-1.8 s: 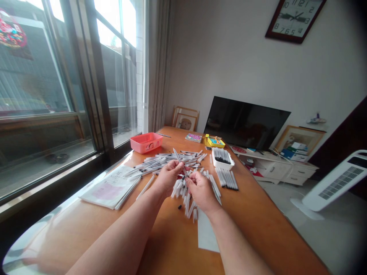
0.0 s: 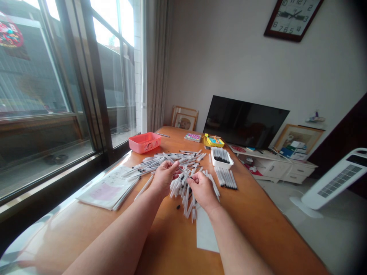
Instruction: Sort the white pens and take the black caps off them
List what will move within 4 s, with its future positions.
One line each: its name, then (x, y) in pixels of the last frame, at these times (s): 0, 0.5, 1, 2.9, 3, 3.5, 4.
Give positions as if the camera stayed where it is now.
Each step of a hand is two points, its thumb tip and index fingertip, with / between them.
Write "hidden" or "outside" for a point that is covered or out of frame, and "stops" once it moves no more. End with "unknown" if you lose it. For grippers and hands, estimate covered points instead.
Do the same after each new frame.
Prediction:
right hand: (189, 179)/(192, 182) (191, 179)/(190, 181) (198, 179)/(200, 186) (189, 173)/(186, 181) stops

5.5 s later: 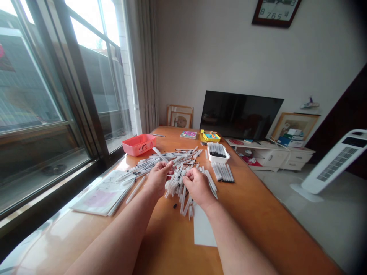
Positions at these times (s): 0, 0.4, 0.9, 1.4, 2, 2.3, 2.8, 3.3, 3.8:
white pen: (163, 158) (164, 159) (164, 157) (171, 170) (155, 178) (190, 166) hidden hidden hidden
left hand: (174, 161)/(169, 168) (176, 164)/(172, 168) (175, 162)/(173, 167) (162, 156)/(168, 158) (144, 156)/(146, 159) (165, 159)/(166, 165) (175, 171)/(174, 168) (178, 174)/(178, 172) (159, 174)/(158, 177)
right hand: (185, 177)/(187, 179) (185, 176)/(185, 177) (191, 170)/(190, 177) (177, 174)/(175, 184) (163, 189)/(166, 193) (190, 173)/(191, 180) (196, 173)/(195, 175) (191, 178)/(190, 178) (192, 177)/(190, 179)

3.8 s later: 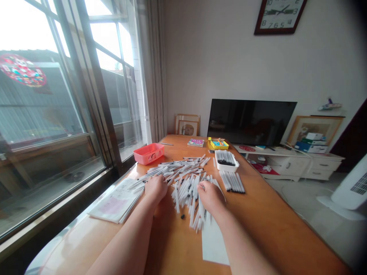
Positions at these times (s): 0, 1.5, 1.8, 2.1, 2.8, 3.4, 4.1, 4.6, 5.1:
white pen: hidden (176, 172) (181, 172) (179, 174) (175, 179) (180, 179) (194, 180) (188, 178) (185, 176)
left hand: (168, 182)/(166, 185) (178, 172)/(176, 175) (183, 174)/(182, 174) (176, 168)/(178, 168) (167, 163)/(167, 166) (177, 169)/(177, 170) (181, 172)/(182, 175) (187, 176)/(190, 178) (176, 169)/(175, 169)
right hand: (200, 186)/(198, 189) (199, 180)/(196, 185) (190, 181)/(185, 188) (186, 187)/(184, 194) (182, 189)/(183, 199) (185, 181)/(181, 192) (195, 183)/(198, 193) (191, 179)/(188, 187) (194, 179)/(192, 188)

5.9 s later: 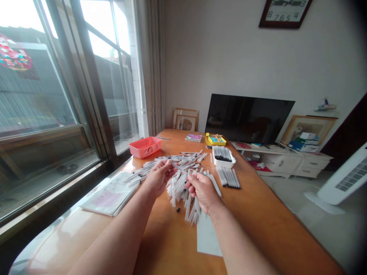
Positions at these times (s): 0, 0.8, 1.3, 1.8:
white pen: (181, 170) (180, 170) (180, 170) (171, 165)
right hand: (188, 174)/(188, 181) (188, 174)/(190, 178) (189, 173)/(188, 181) (192, 178)/(192, 175)

